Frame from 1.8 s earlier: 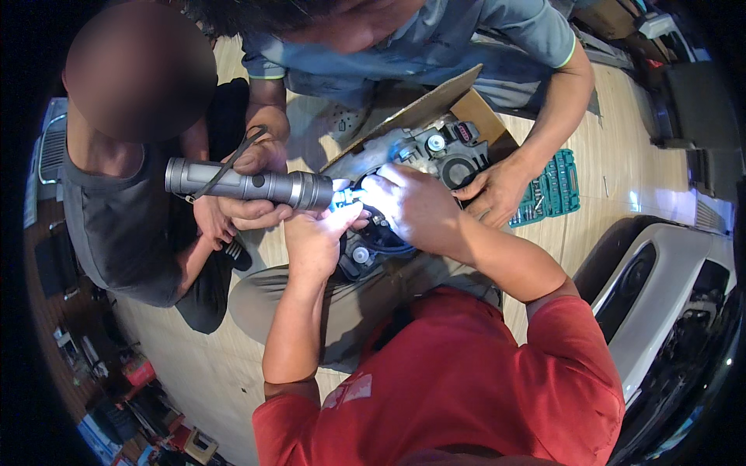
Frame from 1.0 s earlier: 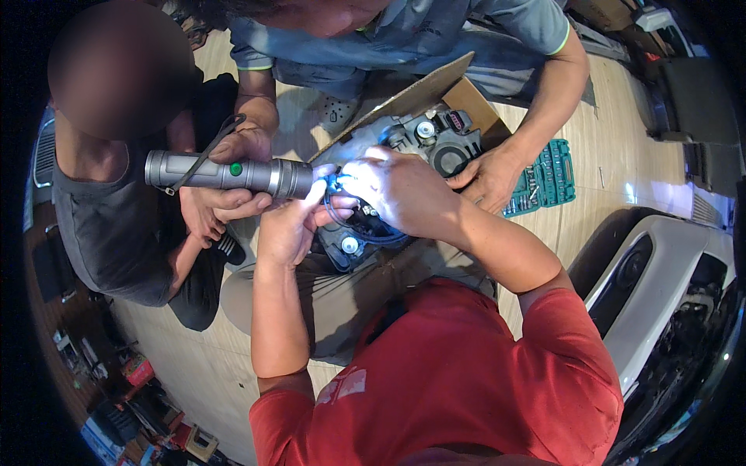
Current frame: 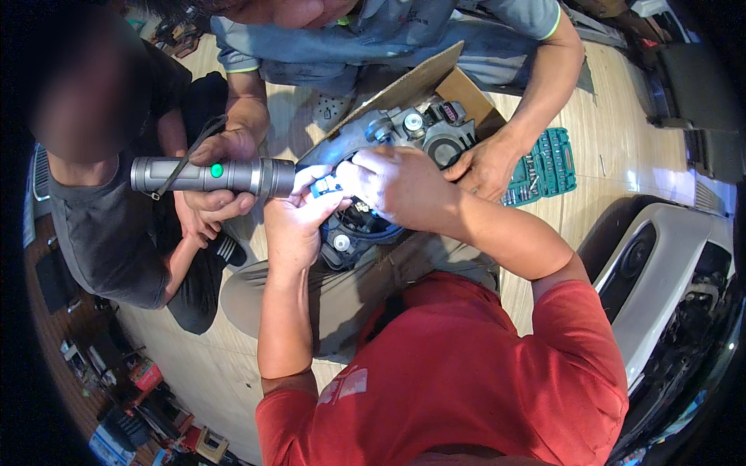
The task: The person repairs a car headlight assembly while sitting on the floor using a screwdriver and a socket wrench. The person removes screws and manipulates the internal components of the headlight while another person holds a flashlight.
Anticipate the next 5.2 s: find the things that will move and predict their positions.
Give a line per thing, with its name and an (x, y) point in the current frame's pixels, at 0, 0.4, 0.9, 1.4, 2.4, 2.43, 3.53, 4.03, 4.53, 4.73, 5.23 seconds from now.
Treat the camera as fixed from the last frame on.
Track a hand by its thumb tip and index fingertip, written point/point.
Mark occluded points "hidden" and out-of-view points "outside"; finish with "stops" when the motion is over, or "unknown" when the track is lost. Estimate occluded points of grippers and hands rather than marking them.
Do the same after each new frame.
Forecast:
black wired socket connector: (324, 186) (324, 187) (326, 188) (310, 194) (279, 239) (278, 239) (286, 229) (288, 223) (281, 221) (278, 215) (288, 208)
black wired plug connector: hidden hidden hidden (354, 157) (391, 141) stops
left hand: (338, 195)/(330, 168) (336, 196)/(329, 171) (337, 199)/(330, 174) (320, 204)/(307, 178) (289, 243)/(261, 224) (289, 242)/(261, 225) (294, 241)/(273, 239) (294, 236)/(277, 238) (287, 232)/(268, 230) (284, 229)/(262, 215) (297, 221)/(279, 200)
right hand: (363, 191)/(349, 179) (361, 192)/(346, 182) (370, 189)/(353, 182) (362, 167)/(354, 148) (384, 157)/(389, 128) (383, 157)/(389, 128) (389, 155)/(392, 127) stops

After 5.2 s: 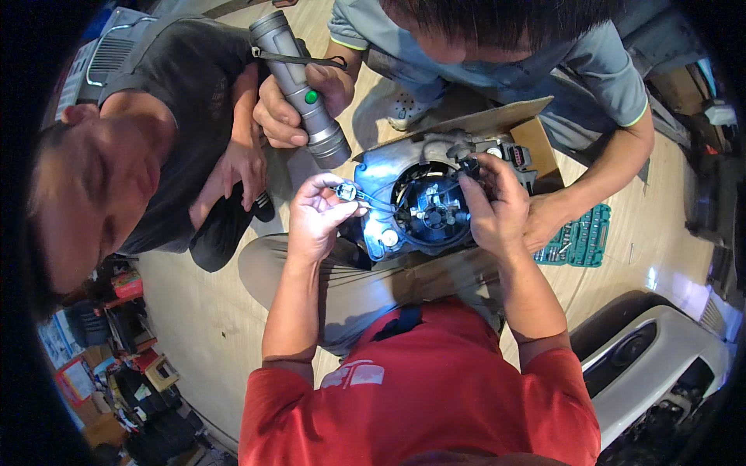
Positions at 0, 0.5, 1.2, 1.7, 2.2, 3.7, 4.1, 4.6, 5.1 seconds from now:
black wired socket connector: (346, 191) (347, 188) (338, 183) (330, 179) (331, 183) hidden (346, 180) (350, 192) (354, 200)
black wired plug connector: (470, 168) (472, 164) (469, 166) (467, 167) (464, 170) hidden (419, 181) (405, 204) (393, 197)
left hand: (350, 206)/(341, 181) (351, 202)/(344, 177) (335, 186)/(341, 178) (318, 185)/(332, 170) (316, 188)/(330, 169) (346, 190)/(340, 166) (350, 193)/(343, 170) (350, 203)/(349, 175) (352, 212)/(350, 186)
right hand: (460, 179)/(472, 157) (462, 177)/(475, 155) (459, 179)/(472, 155) (458, 179)/(471, 155) (455, 182)/(467, 158) (428, 180)/(439, 161) (421, 191)/(424, 174) (410, 215)/(412, 193) (397, 211)/(396, 192)

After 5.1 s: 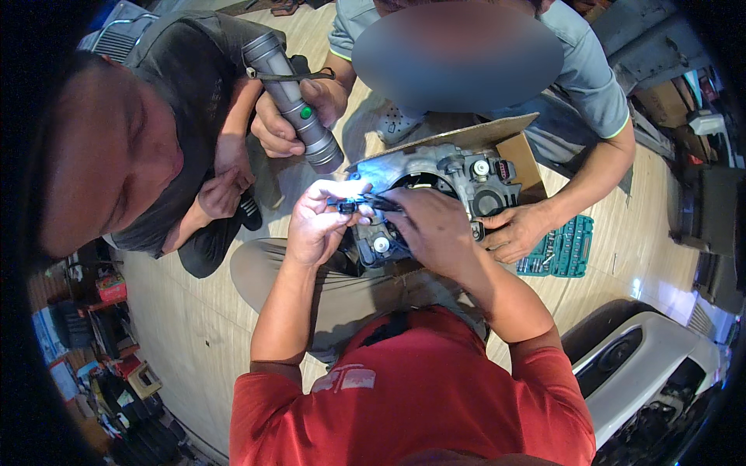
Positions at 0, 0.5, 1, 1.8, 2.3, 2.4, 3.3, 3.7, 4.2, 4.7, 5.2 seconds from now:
black wired socket connector: (347, 206) (354, 211) (347, 202) (348, 190) (345, 186) (345, 185) (358, 185) (360, 184) (355, 190) stops
black wired plug connector: (385, 204) (387, 208) (376, 205) (373, 194) (373, 193) (373, 193) (395, 178) (388, 181) (378, 184) stops
left hand: (345, 218)/(344, 193) (352, 222)/(343, 223) (338, 211)/(331, 218) (348, 203)/(346, 173) (349, 202)/(345, 178) (350, 201)/(345, 177) (359, 197)/(353, 174) (360, 196)/(356, 171) (347, 186)/(354, 170) (346, 187)/(354, 171) (349, 191)/(357, 176)
right hand: (388, 218)/(389, 199) (382, 219)/(387, 202) (373, 217)/(384, 204) (370, 206)/(385, 196) (371, 205)/(385, 196) (370, 205)/(386, 196) (386, 185)/(386, 174) (383, 191)/(379, 182) (371, 193)/(376, 188) (377, 199)/(374, 186) (373, 196)/(376, 181)

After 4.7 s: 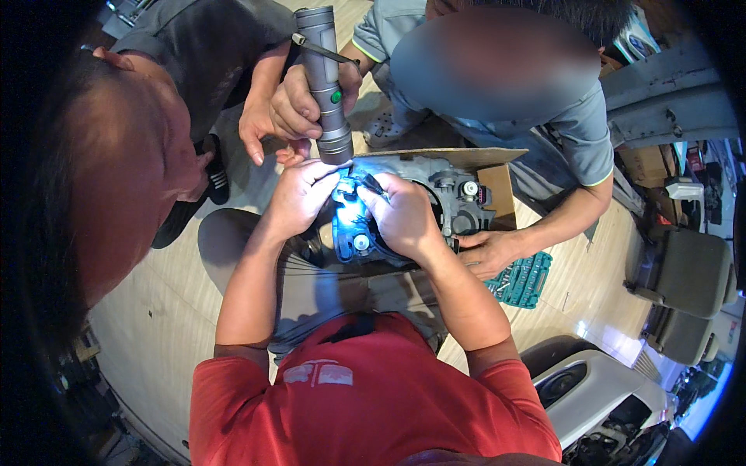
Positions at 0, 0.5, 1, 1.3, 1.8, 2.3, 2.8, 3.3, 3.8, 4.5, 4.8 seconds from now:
black wired socket connector: (346, 185) (346, 186) (349, 185) (351, 182) (342, 180) (340, 179) (338, 181) (318, 204) (328, 224) (324, 195) (327, 187)
black wired plug connector: (372, 183) (371, 180) (372, 180) (377, 179) (385, 183) (374, 183) (404, 175) (441, 202) (382, 232) (361, 228) (362, 228)
left hand: (337, 179)/(347, 164) (340, 182)/(351, 170) (344, 186)/(353, 170) (346, 186)/(351, 169) (335, 174)/(340, 166) (331, 168)/(338, 164) (333, 181)/(335, 163) (311, 214)/(306, 190) (319, 243)/(303, 221) (321, 208)/(325, 168) (321, 205)/(323, 163)
right hand: (366, 196)/(365, 184) (362, 193)/(367, 179) (364, 191)/(365, 184) (368, 191)/(370, 186) (373, 196)/(372, 186) (368, 201)/(372, 187) (393, 188)/(395, 188) (429, 206)/(431, 198) (391, 245)/(384, 216) (357, 239)/(371, 225) (360, 240)/(368, 222)

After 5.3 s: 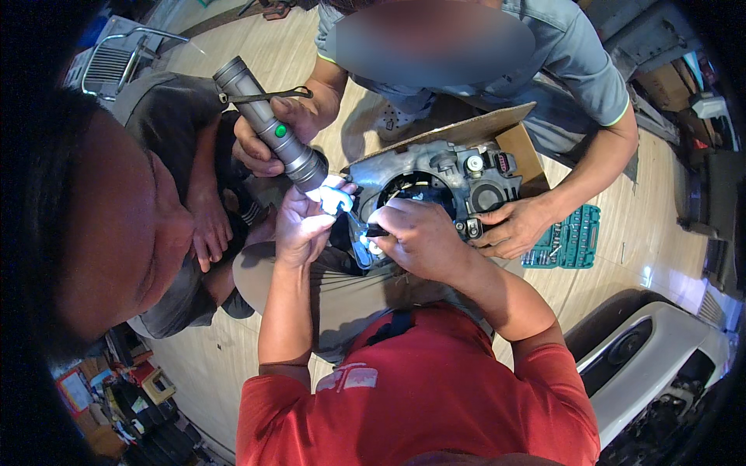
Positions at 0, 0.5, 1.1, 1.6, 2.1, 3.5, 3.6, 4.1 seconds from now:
black wired plug connector: (375, 231) (375, 229) (371, 227) (371, 227) (372, 226) (383, 205) (383, 205) (394, 198)
left hand: (331, 223)/(324, 176) (326, 215)/(325, 173) (326, 201)/(319, 162) (330, 214)/(326, 177) (329, 215)/(324, 190) (330, 192)/(342, 187) (330, 192)/(342, 187) (340, 194)/(343, 179)
right hand: (375, 244)/(382, 224) (372, 242)/(383, 224) (371, 241)/(378, 221) (371, 240)/(376, 222) (372, 240)/(376, 219) (387, 214)/(391, 203) (387, 214)/(391, 203) (383, 212)/(388, 188)

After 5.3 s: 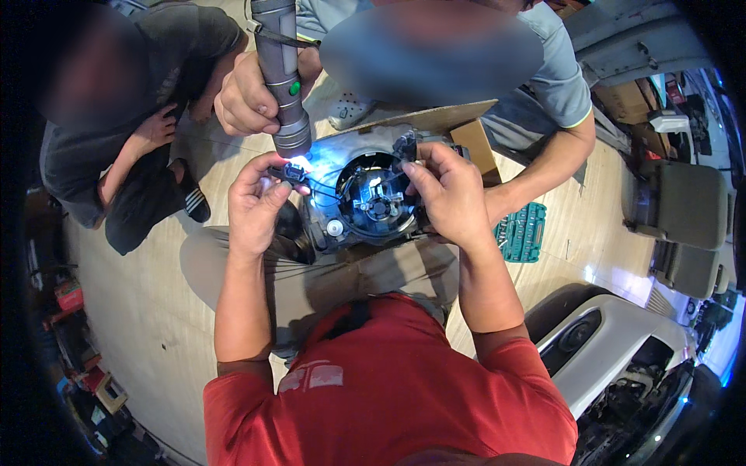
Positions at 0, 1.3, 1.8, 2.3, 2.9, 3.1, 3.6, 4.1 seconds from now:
black wired socket connector: (293, 174) (347, 174) (341, 178) (346, 175) (348, 172) (352, 172) (377, 170) (373, 168)
black wired plug connector: (406, 148) (373, 178) (369, 182) (372, 179) (371, 177) (381, 178) (393, 176) (388, 171)
left hand: (287, 184)/(286, 154) (337, 186)/(332, 164) (337, 191)/(342, 172) (343, 185)/(351, 170) (346, 181)/(354, 165) (348, 187)/(356, 165) (316, 205)/(313, 178) (348, 210)/(350, 188)
right hand: (406, 168)/(411, 159) (380, 190)/(378, 172) (383, 194)/(386, 184) (382, 192)/(385, 179) (378, 186)/(383, 178) (389, 195)/(391, 179) (399, 192)/(402, 182) (396, 179)/(401, 181)

